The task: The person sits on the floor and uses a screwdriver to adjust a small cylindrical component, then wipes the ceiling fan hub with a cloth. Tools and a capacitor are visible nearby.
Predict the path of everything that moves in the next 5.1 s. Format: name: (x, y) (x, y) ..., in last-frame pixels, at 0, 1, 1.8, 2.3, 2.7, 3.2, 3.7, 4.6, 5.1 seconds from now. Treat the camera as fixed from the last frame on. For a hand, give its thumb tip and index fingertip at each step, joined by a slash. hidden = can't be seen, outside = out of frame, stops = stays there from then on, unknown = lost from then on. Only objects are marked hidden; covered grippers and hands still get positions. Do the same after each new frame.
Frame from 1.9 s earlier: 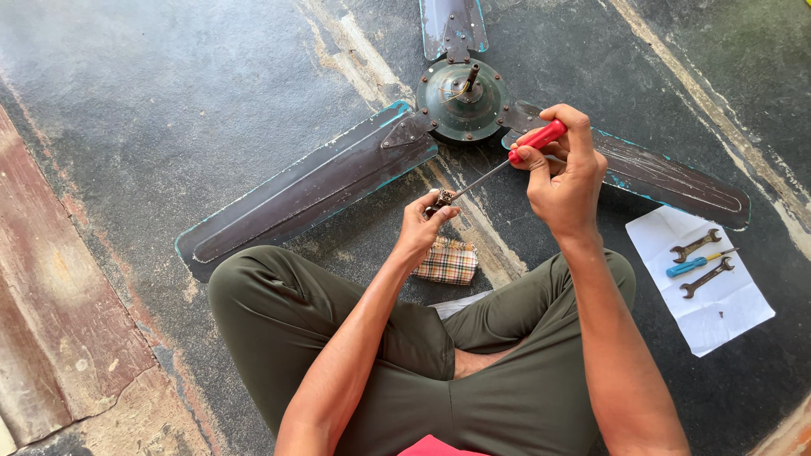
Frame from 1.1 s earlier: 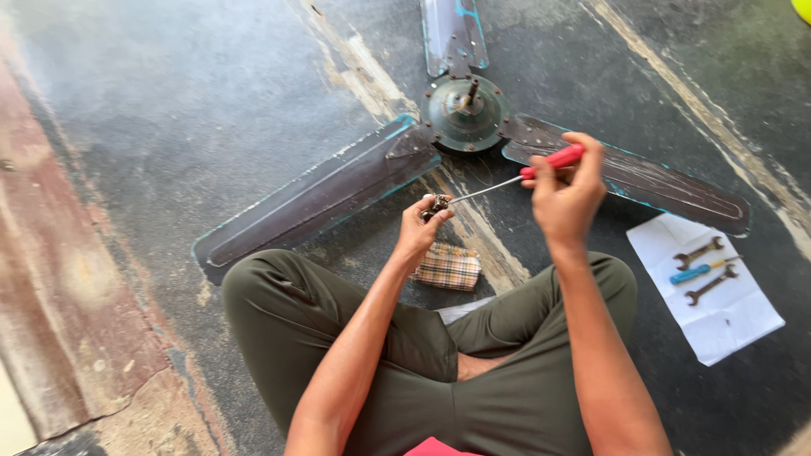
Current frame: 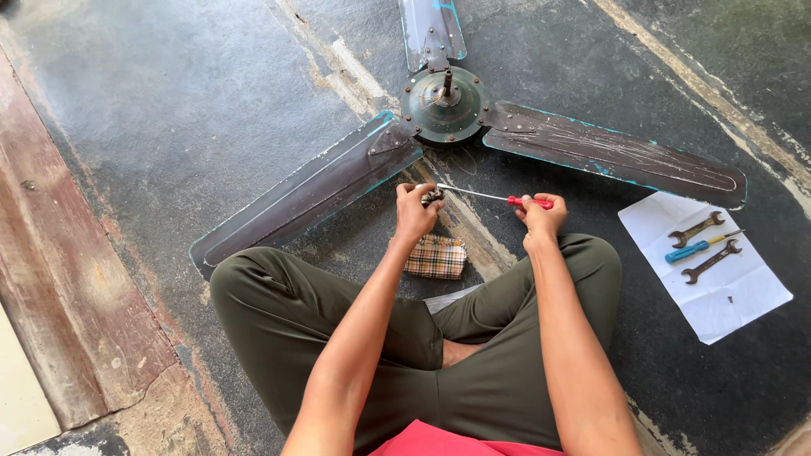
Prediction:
plaid cloth: (436, 257) (441, 256) (476, 212) (492, 163) (487, 154) (464, 95) (471, 93) (467, 96) (466, 85)
left hand: (441, 204)/(434, 188) (441, 240)/(419, 217) (443, 205)/(435, 193) (427, 134)/(421, 109) (441, 106)/(434, 104) (444, 114)/(439, 114) stops
right hand: (525, 197)/(537, 196) (452, 253)/(463, 231) (483, 219)/(493, 188) (484, 155)/(492, 138) (482, 142)/(491, 127) (478, 111)/(474, 85) (476, 103)/(471, 81) (475, 97)/(470, 87) (465, 72)/(451, 63)

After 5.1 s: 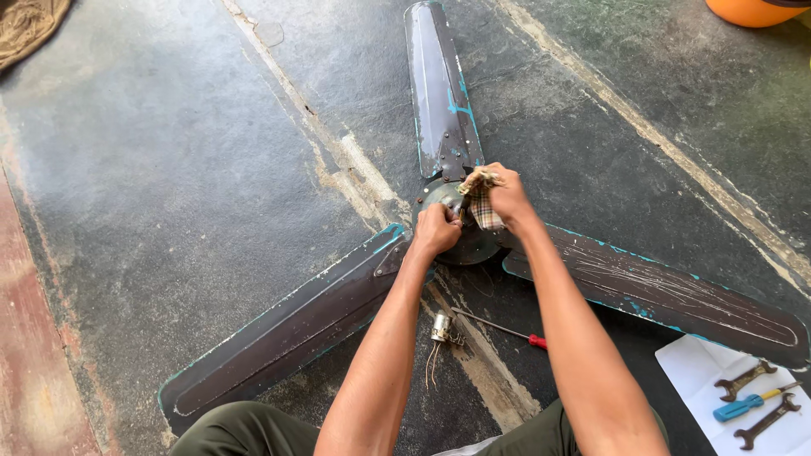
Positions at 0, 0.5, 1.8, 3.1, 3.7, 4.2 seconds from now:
plaid cloth: (483, 199) (503, 215) (476, 240) (482, 242) (486, 254) (489, 267)
left hand: (456, 221)/(451, 221) (456, 222)/(452, 223) (467, 228)/(452, 225) (458, 202)/(454, 213) (463, 211)/(457, 214) (463, 211)/(461, 212)
right hand: (482, 185)/(467, 176) (506, 208)/(507, 202) (473, 214)/(472, 210) (479, 214)/(476, 214) (480, 220)/(474, 225) (473, 224)/(471, 223)

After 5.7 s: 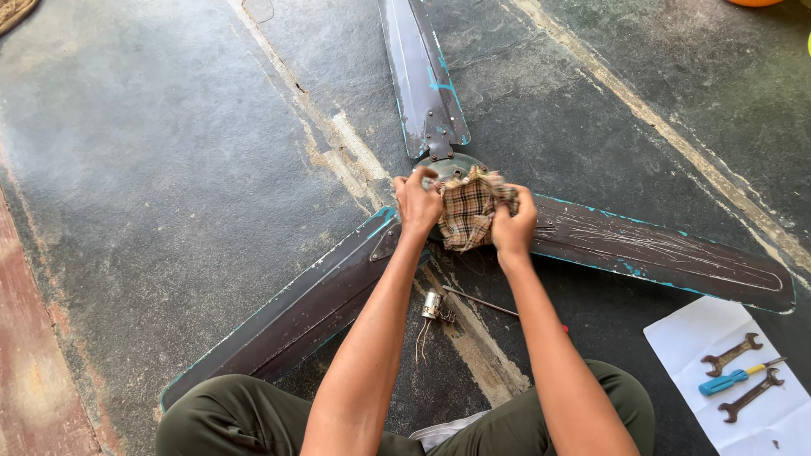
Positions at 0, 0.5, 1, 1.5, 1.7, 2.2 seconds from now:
plaid cloth: (471, 210) (487, 306) (480, 354) (481, 346) (492, 317) (475, 177)
left hand: (435, 187)/(434, 174) (453, 180)/(444, 173) (447, 180)/(444, 171) (447, 182)/(444, 169) (445, 214)/(432, 181) (442, 235)/(423, 191)
right hand: (504, 209)/(503, 192) (493, 269)/(475, 266) (491, 324)/(479, 299) (490, 321)/(484, 298) (511, 288)/(510, 269) (459, 208)/(453, 184)

